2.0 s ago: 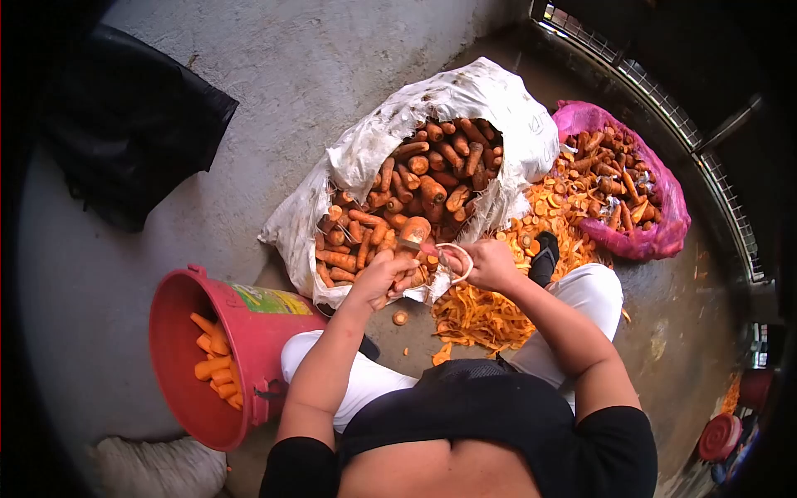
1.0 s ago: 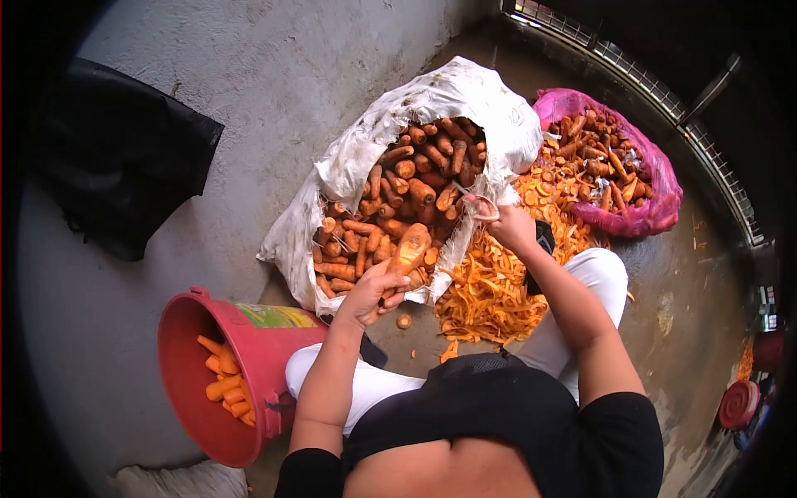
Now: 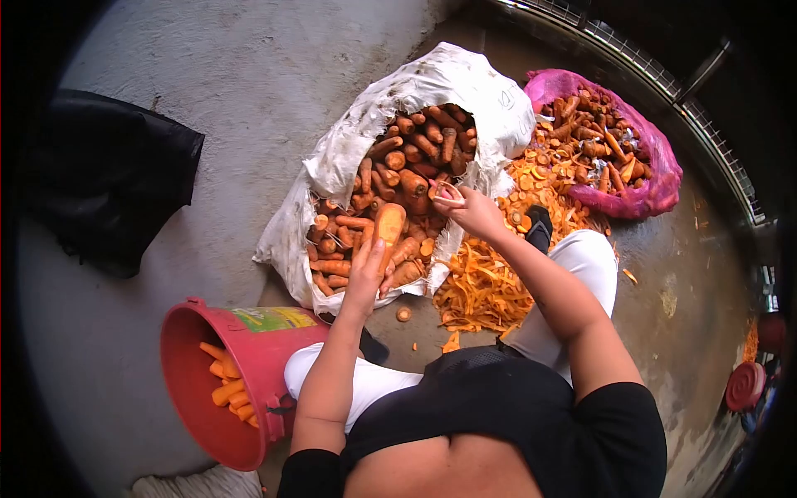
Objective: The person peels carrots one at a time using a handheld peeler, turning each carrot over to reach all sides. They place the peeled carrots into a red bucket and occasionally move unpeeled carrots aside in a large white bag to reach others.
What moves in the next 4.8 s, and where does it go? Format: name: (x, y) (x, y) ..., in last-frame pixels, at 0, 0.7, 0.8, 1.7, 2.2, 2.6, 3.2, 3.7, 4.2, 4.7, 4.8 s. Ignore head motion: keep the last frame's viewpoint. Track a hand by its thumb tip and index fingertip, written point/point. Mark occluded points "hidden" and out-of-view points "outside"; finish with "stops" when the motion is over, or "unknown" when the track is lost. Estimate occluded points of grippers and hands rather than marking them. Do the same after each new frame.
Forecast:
pink-handled knife: (438, 188) (396, 238) (397, 235) (405, 206) (392, 234) (389, 246) (421, 206) (391, 245) (394, 244) (404, 236) (429, 208)
loop-shaped peeler: (450, 195) (420, 252) (421, 251) (432, 221) (419, 252) (416, 259) (438, 220) (414, 261) (419, 258) (423, 254) (441, 226)
left hand: (380, 239)/(393, 238) (368, 236)/(390, 240) (368, 236)/(389, 243) (353, 235)/(386, 231) (362, 234)/(390, 237) (361, 237)/(386, 246) (364, 241)/(388, 244) (361, 239)/(387, 247) (363, 240)/(390, 248) (366, 242)/(389, 246) (367, 247)/(390, 254)
right hand: (438, 208)/(451, 198) (416, 250)/(434, 243) (418, 245)/(438, 238) (418, 221)/(418, 213) (412, 247)/(424, 239) (411, 256)/(425, 246) (431, 216)/(455, 220) (413, 259)/(430, 250) (416, 257)/(432, 250) (422, 245)/(446, 240) (437, 219)/(464, 224)

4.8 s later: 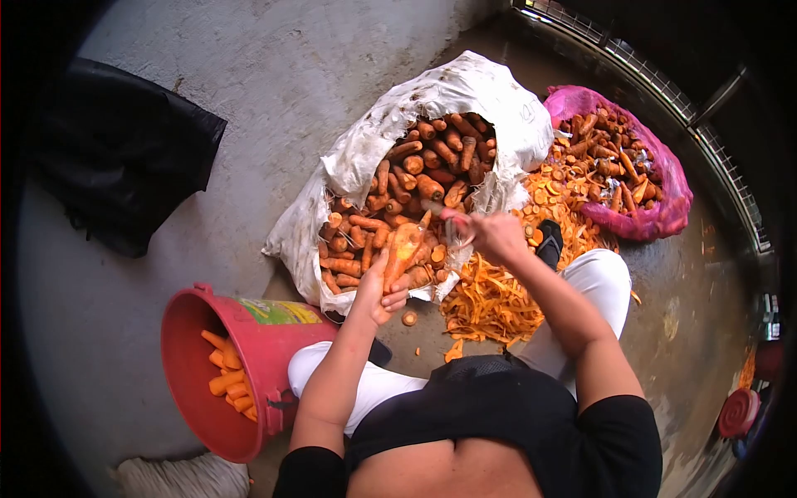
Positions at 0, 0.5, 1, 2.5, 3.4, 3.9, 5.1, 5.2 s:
large carrot: (401, 253) (398, 248) (397, 250) (398, 247) (393, 247) (422, 274) (424, 262) (423, 262)
pink-handled knife: (448, 214) (421, 265) (479, 207) (479, 226) (460, 231) (455, 265) stops
loop-shaped peeler: (458, 233) (436, 268) (486, 212) (492, 215) (470, 226) (475, 241) (438, 249) (437, 255)
left hand: (386, 248)/(408, 256) (382, 245)/(407, 256) (380, 246)/(405, 252) (380, 246)/(406, 252) (356, 222)/(379, 221) (407, 246)/(426, 249) (410, 237)/(431, 234) (409, 239)/(429, 238)
right hand: (455, 226)/(481, 233) (430, 270)/(431, 258) (478, 200)/(477, 213) (482, 215)/(482, 215) (463, 231)/(470, 233) (466, 248)/(488, 238) (426, 214)/(445, 225) (425, 220)/(445, 231)

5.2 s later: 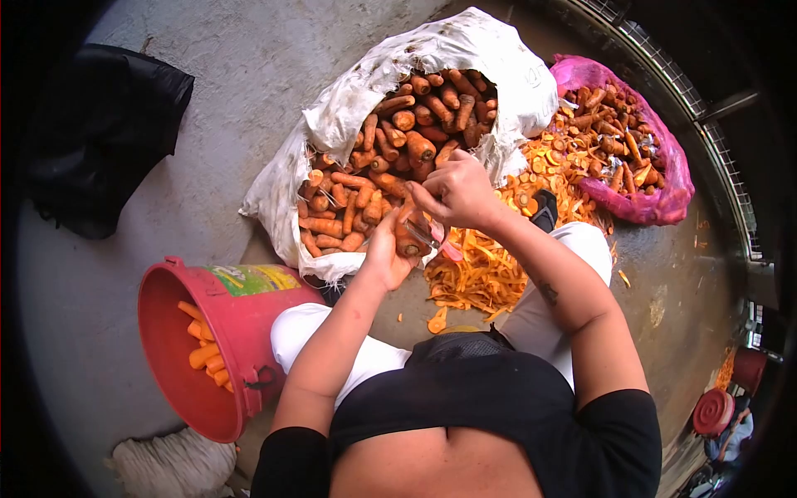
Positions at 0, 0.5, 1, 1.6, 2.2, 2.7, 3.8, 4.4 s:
large carrot: (411, 233) (413, 241) (422, 246) (393, 220) (417, 230) (425, 235) (415, 237) (404, 222)
loop-shaped peeler: (427, 228) (420, 240) (434, 197) (423, 171) (421, 231) (468, 154) (434, 187) (415, 233)
left hand: (396, 206)/(418, 205) (399, 211)/(420, 214) (404, 227)/(433, 225) (379, 204)/(403, 206) (401, 202)/(425, 208) (408, 219)/(435, 223) (402, 214)/(423, 226) (388, 202)/(408, 204)
right hand: (416, 187)/(438, 200) (411, 201)/(430, 211) (438, 159)/(453, 175) (433, 156)/(442, 158) (423, 187)/(450, 198) (480, 121)/(495, 142) (443, 150)/(452, 162) (413, 187)/(433, 198)

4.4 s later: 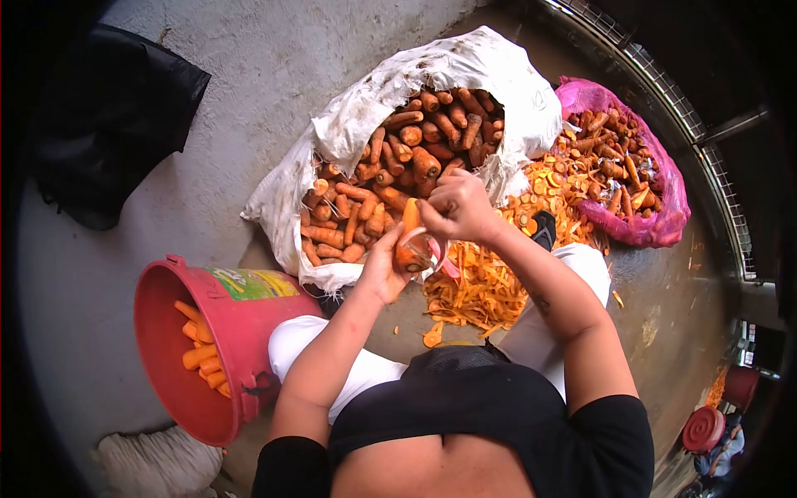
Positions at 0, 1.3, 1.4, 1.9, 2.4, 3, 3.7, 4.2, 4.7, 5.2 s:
loop-shaped peeler: (425, 250) (418, 260) (417, 260) (444, 181) (413, 249) (432, 232) (480, 168) (414, 255) (479, 169) (416, 255)
left hand: (398, 218)/(417, 221) (398, 224)/(417, 227) (398, 227)/(419, 232) (383, 225)/(415, 232) (399, 231)/(422, 233) (393, 224)/(418, 227) (393, 228)/(421, 240) (396, 227)/(417, 227) (388, 231)/(411, 227) (395, 224)/(417, 228)
right hand: (426, 206)/(443, 217) (415, 219)/(432, 227) (413, 215)/(436, 225) (458, 149)/(463, 170) (411, 203)/(432, 218) (431, 189)/(445, 211) (491, 136)/(506, 154) (410, 213)/(431, 225) (492, 138)/(505, 157) (414, 215)/(433, 224)

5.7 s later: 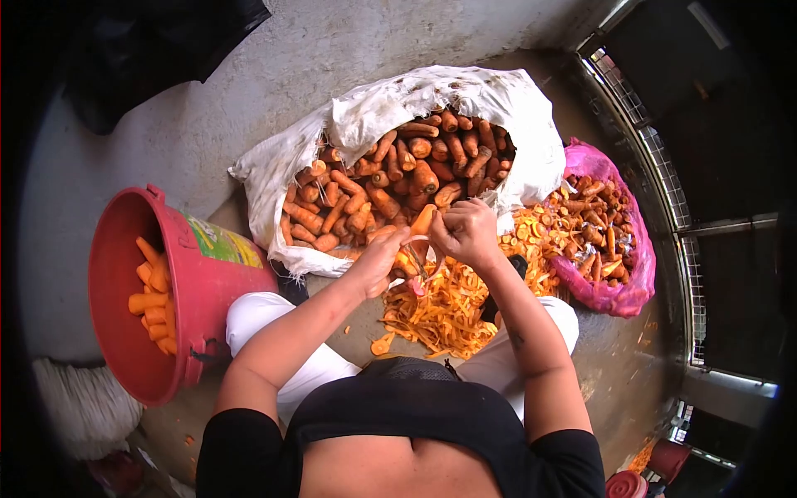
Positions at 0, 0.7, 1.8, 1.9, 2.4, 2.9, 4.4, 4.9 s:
large carrot: (413, 240) (425, 249) (415, 241) (411, 237) (411, 243) (410, 246) (418, 260) (410, 245)
loop-shaped peeler: (421, 255) (436, 245) (474, 229) (472, 217) (419, 264) (446, 236) (479, 201) (409, 263)
left hand: (408, 227)/(426, 238) (421, 246)/(431, 257) (404, 229)/(421, 251) (401, 226)/(420, 245) (405, 229)/(423, 245) (398, 231)/(416, 251) (408, 241)/(428, 262) (399, 227)/(417, 245)
right hand: (438, 215)/(451, 233) (454, 208)/(464, 226) (478, 202)/(488, 207) (478, 191)/(484, 203) (431, 221)/(442, 232) (455, 197)/(461, 214) (501, 178)/(507, 192) (423, 222)/(440, 235)

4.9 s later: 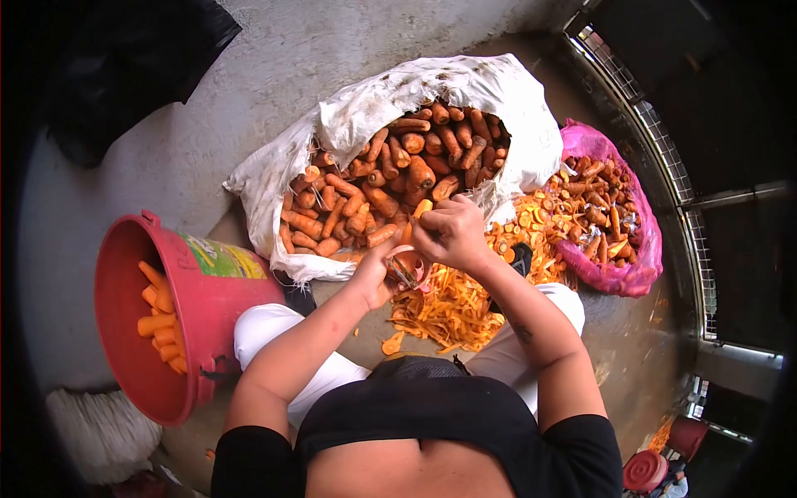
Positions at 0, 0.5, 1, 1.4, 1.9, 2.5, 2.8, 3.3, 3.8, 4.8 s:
large carrot: (408, 247) (410, 254) (408, 254) (405, 255) (406, 254) (413, 257) (408, 251) (420, 272) (413, 252) (414, 265)
loop-shaped peeler: (407, 266) (481, 186) (410, 270) (488, 187) (413, 268) (469, 203) (421, 268) (477, 208) (436, 243) (479, 202)
left hand: (395, 229)/(416, 246) (399, 237)/(422, 257) (401, 237)/(420, 252) (392, 238)/(415, 253) (398, 233)/(419, 242) (403, 233)/(428, 255) (399, 232)/(423, 244) (414, 256)/(435, 253) (405, 237)/(423, 230) (408, 252)/(424, 257)
right hand: (418, 223)/(436, 234) (503, 159)/(503, 177) (424, 229)/(437, 239) (512, 162)/(512, 179) (424, 230)/(432, 234) (489, 174)/(485, 191) (431, 231)/(443, 235) (493, 182)/(501, 191) (448, 203)/(458, 214) (499, 178)/(502, 190)

